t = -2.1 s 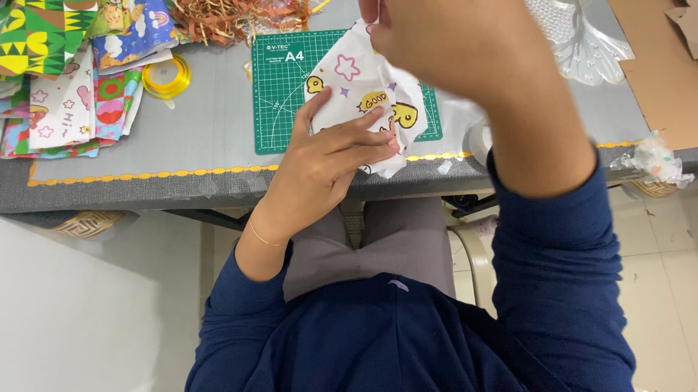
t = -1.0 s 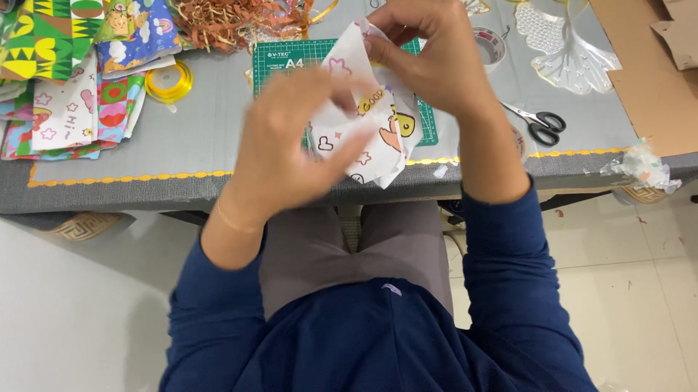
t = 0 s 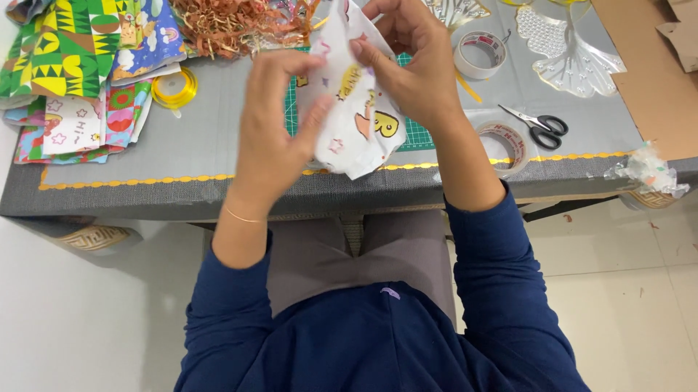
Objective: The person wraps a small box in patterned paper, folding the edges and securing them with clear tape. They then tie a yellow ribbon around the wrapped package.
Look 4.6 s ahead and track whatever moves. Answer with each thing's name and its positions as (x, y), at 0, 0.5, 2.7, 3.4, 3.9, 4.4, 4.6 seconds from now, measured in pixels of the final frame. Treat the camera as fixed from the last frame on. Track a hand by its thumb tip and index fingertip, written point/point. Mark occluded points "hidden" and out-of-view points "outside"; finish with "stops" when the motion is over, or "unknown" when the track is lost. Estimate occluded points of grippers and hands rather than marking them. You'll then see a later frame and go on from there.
box wrapped in white cartoon paper: (354, 100) (349, 106) (344, 97) (345, 107) (347, 112) (348, 107) (351, 106)
left hand: (328, 94)/(318, 68) (334, 119)/(363, 100) unknown
right hand: (351, 41)/(365, 25) (371, 20)/(363, 12) (360, 28)/(371, 27) (371, 94)/(355, 96) (372, 98)/(353, 93) (373, 74)/(382, 69) (353, 59)/(379, 26)

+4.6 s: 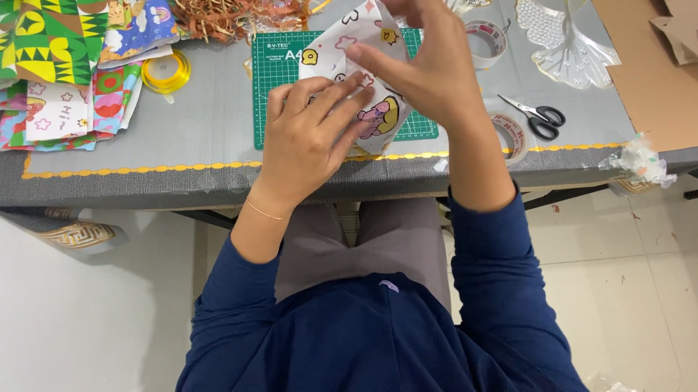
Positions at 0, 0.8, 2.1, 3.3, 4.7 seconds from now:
clear tape roll: (503, 139) (503, 139) (503, 139) (502, 145) (476, 143)
left hand: (369, 115)/(370, 90) (361, 128)/(334, 99) (358, 112)/(365, 108) (377, 120)/(356, 72) (470, 124)/(463, 129)
right hand: (355, 40)/(382, 6) (365, 113)/(344, 100) (368, 128)/(403, 49) (475, 160)/(484, 159) (460, 170)/(461, 166)

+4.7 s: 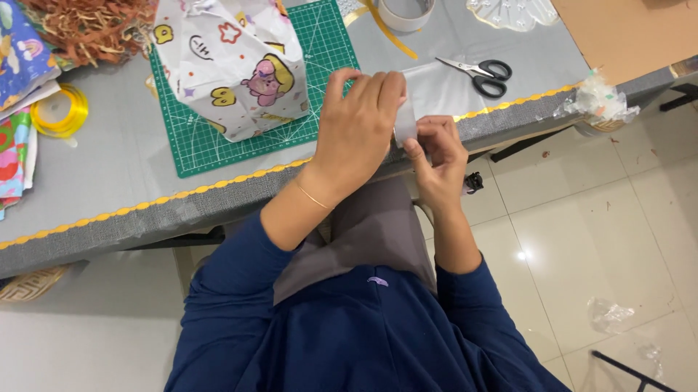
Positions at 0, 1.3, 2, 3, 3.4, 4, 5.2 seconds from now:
box wrapped in white cartoon paper: (234, 68) (234, 68) (234, 68) (234, 68) (234, 68) (234, 68) (243, 106)
clear tape roll: (400, 114) (398, 114) (403, 108) (422, 81) (412, 117) stops
black-handled scissors: (479, 72) (456, 100) (466, 84) (456, 118) stops
left hand: (400, 90)/(395, 96) (391, 73)/(405, 82) (409, 117)/(424, 42) (390, 112)/(373, 48) (358, 146)/(348, 97) (339, 202)/(302, 122) (269, 139)/(253, 132)
right hand: (408, 138)/(410, 133) (474, 117)/(464, 88) (481, 104)/(477, 71) (405, 116)/(420, 29) (391, 64)/(377, 48) (314, 112)/(320, 106) (272, 126)/(252, 116)

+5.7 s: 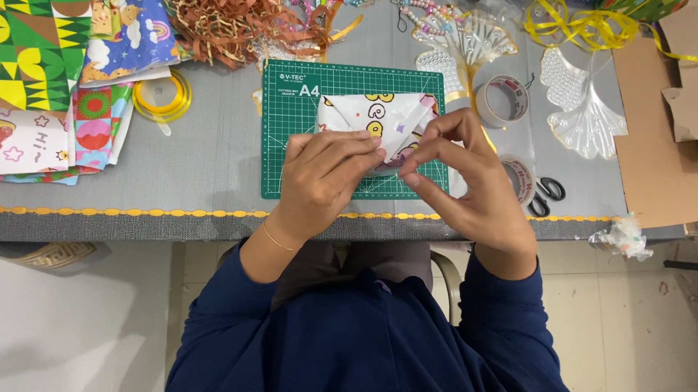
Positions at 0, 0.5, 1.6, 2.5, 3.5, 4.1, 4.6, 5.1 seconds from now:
box wrapped in white cartoon paper: (376, 128) (378, 130) (381, 129) (381, 159) (321, 106) (320, 98) stops
long loose yellow ribbon: (581, 27) (581, 27) (581, 27) (581, 27) (581, 27) (581, 27) (581, 27) outside
left hand: (375, 154)/(382, 152) (379, 154)/(381, 157) (384, 158)/(385, 157) (347, 188)/(333, 113) (258, 131)/(239, 96) (262, 128)/(252, 96) (263, 117)/(256, 82) (265, 113)/(252, 79)
right hand: (407, 174)/(404, 169) (394, 160)/(396, 158) (400, 152)/(405, 135) (404, 201)/(418, 217) (488, 173)/(512, 171) (474, 85)/(495, 70) unknown

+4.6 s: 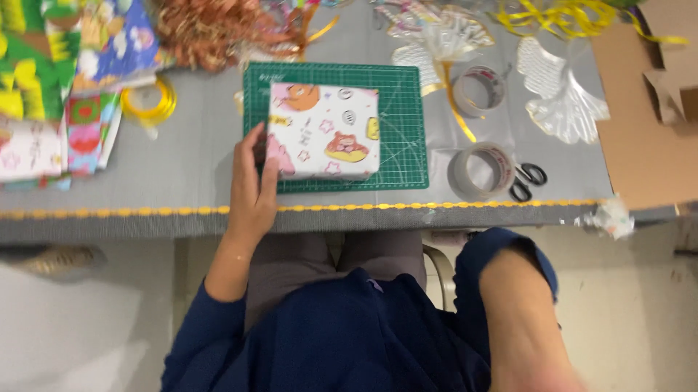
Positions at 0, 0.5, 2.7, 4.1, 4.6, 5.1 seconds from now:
long loose yellow ribbon: (556, 17) outside (544, 13) (535, 43) (570, 40) outside
left hand: (270, 160)/(261, 125) (271, 156)/(257, 121) (282, 170)/(257, 133) (271, 166)/(268, 158) (271, 165)/(266, 153) (276, 136)/(278, 114)

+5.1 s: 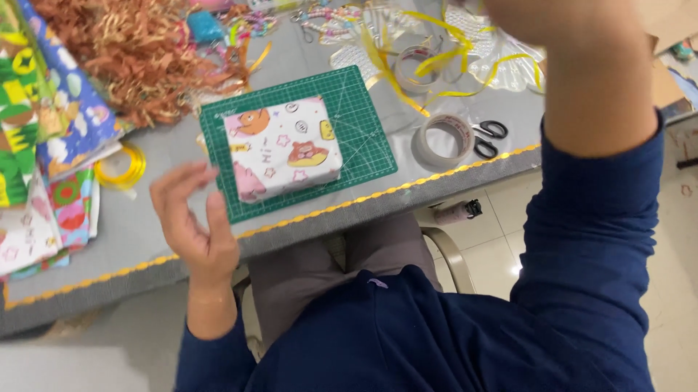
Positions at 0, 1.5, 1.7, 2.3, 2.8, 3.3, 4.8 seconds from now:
box wrapped in white cartoon paper: (282, 149) (282, 149) (282, 149) (282, 149) (282, 149) (277, 149) (244, 161)
long loose yellow ribbon: (442, 54) (350, 124) (363, 145) (370, 147) (354, 151) (373, 140) (303, 132)
left hand: (216, 192)/(214, 171) (263, 252)/(271, 256) (255, 251)/(251, 238) (259, 242)/(272, 247) (286, 255)/(282, 273) (274, 226)/(274, 232) (201, 207)/(204, 220)
right hand: outside/(369, 27) (346, 123)/(349, 126) (366, 138)/(367, 140) (374, 147)/(369, 145) (348, 153)/(359, 152) (325, 111)/(325, 109) (312, 125)/(315, 130)

